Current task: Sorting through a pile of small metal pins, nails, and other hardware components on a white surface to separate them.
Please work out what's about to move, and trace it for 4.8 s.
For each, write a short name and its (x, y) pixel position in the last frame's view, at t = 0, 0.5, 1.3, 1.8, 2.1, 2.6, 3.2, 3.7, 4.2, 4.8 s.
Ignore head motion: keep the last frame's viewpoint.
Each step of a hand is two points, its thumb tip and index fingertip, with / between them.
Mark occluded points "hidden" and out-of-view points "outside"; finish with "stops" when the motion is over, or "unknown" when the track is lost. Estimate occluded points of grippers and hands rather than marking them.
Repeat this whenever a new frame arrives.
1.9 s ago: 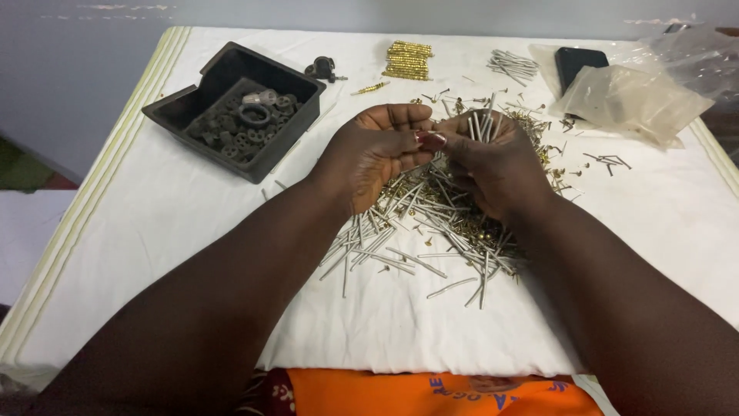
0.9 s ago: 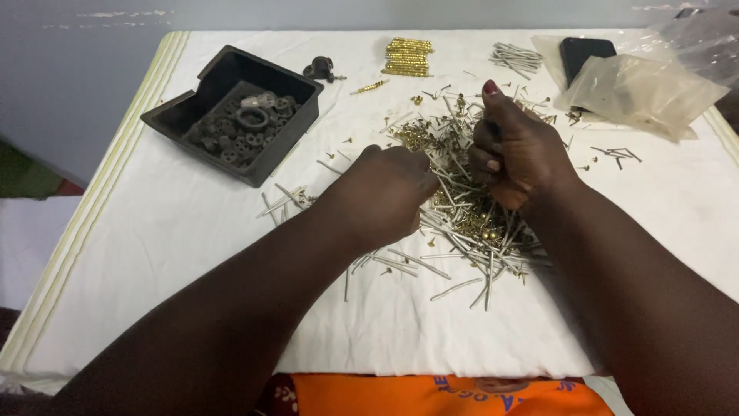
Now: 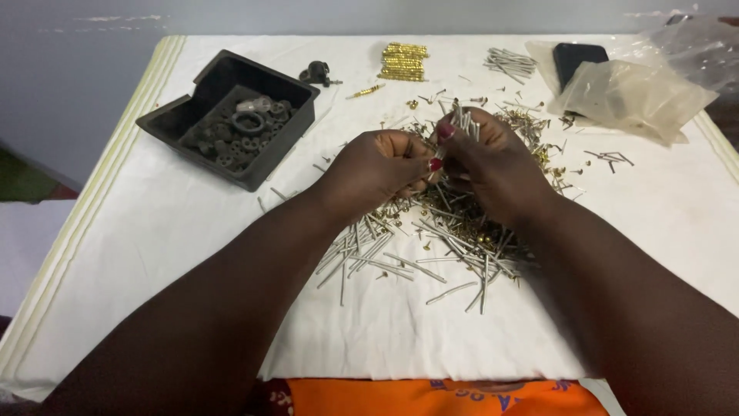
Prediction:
large bundle of silver pins: (463, 125) (485, 143) (493, 124) (481, 156) (486, 135) (464, 147) (472, 178) (454, 172) (462, 151) (451, 144)
left hand: (434, 169)/(432, 170) (432, 234)/(436, 233) (413, 151)/(418, 147) (436, 155)/(440, 148) (450, 157)/(447, 154) (423, 140)/(465, 152) (473, 199)/(470, 169) (436, 163)/(458, 163) (454, 195)/(471, 170) (440, 192)/(431, 204)
right hand: (441, 128)/(439, 137) (470, 121)/(465, 124) (497, 81)/(467, 108) (491, 83)/(467, 145) (469, 97)/(461, 140) (431, 111)/(441, 150) (510, 79)/(489, 132) (461, 105)/(464, 117) (460, 115)/(456, 111) (425, 147)/(412, 152)

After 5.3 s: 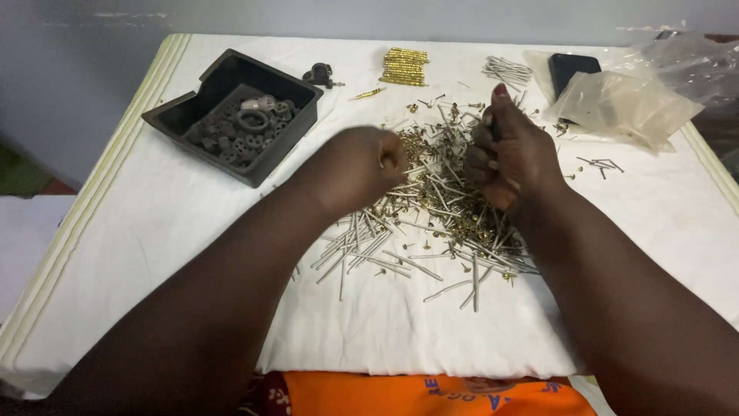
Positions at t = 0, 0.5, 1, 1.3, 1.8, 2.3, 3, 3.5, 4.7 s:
large bundle of silver pins: (494, 133) (498, 125) (484, 134) (486, 130) (494, 124) (475, 134) (492, 140) (493, 127) (485, 124)
left hand: (404, 177)/(400, 171) (389, 182)/(393, 183) (422, 160)/(425, 143) (418, 157)/(417, 141) (386, 175)/(384, 176) (395, 166)/(389, 172) (403, 168)/(400, 181) (370, 237)/(355, 214) (389, 178)/(400, 158)
right hand: (498, 89)/(487, 124) (464, 101)/(480, 161) (439, 133)/(445, 149) (445, 118)/(445, 135) (467, 110)/(464, 138) (435, 135)/(446, 149) (489, 113)/(484, 114) (458, 114)/(471, 146) (455, 126)/(459, 143)

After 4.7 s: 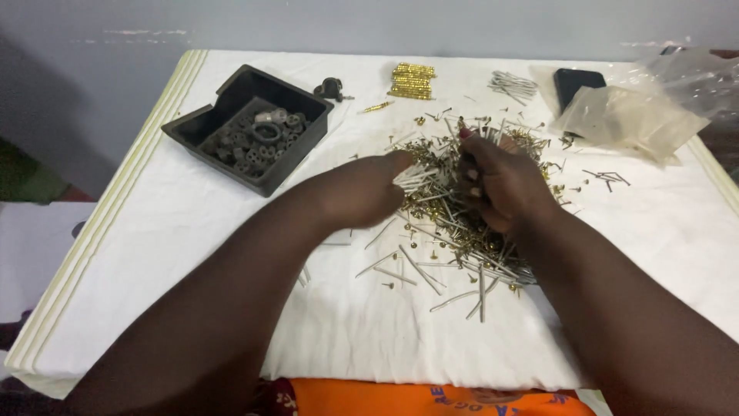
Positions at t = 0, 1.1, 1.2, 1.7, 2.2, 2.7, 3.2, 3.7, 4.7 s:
large bundle of silver pins: (491, 139) (468, 153) (467, 150) (422, 169) (423, 161) (422, 163) (430, 167) (433, 181) (446, 202)
left hand: (397, 190)/(407, 170) (424, 184)/(432, 108) (421, 180)/(430, 114) (400, 139)/(394, 114) (423, 142)/(423, 110) (416, 129)/(419, 113) (419, 145)/(428, 129) (426, 123)/(440, 109) (441, 149)/(471, 127)
right hand: (461, 141)/(465, 157) (429, 152)/(433, 154) (434, 151)/(433, 158) (394, 184)/(410, 187) (403, 182)/(416, 188) (399, 182)/(406, 183) (399, 187)/(417, 185) (418, 186)/(418, 204) (414, 187)/(409, 202)

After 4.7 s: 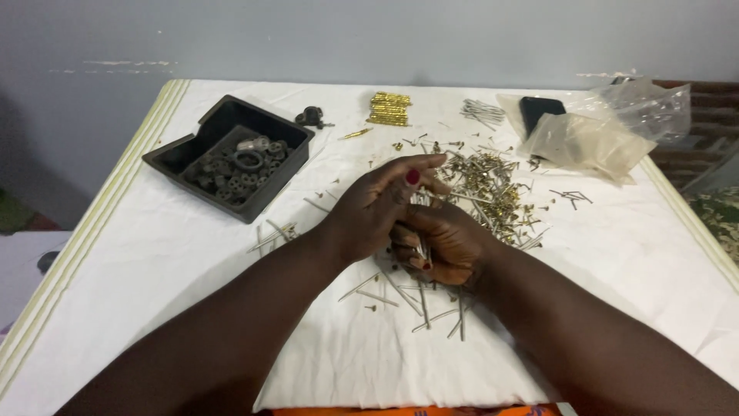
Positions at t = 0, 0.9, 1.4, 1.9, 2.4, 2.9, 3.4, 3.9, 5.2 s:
large bundle of silver pins: (421, 225) (494, 85) (480, 86) (478, 106) stops
small bunch of silver pins: hidden hidden hidden hidden hidden (365, 237) (405, 210) (409, 203) (453, 197)
left hand: (415, 176)/(442, 155) (385, 156)/(395, 145) (375, 139)/(380, 139) (358, 158)/(358, 153) (329, 265)/(322, 225) (339, 243)/(346, 234) (389, 202)/(389, 195) (398, 198)/(397, 186) (386, 224)/(390, 222)
right hand: (392, 210)/(388, 225) (465, 80)/(495, 106) (460, 87)/(487, 76) (367, 292)/(358, 267) (376, 300)/(373, 263) (376, 232)/(372, 224) (398, 196)/(403, 186) (401, 189)/(413, 185) (444, 185)/(438, 177)

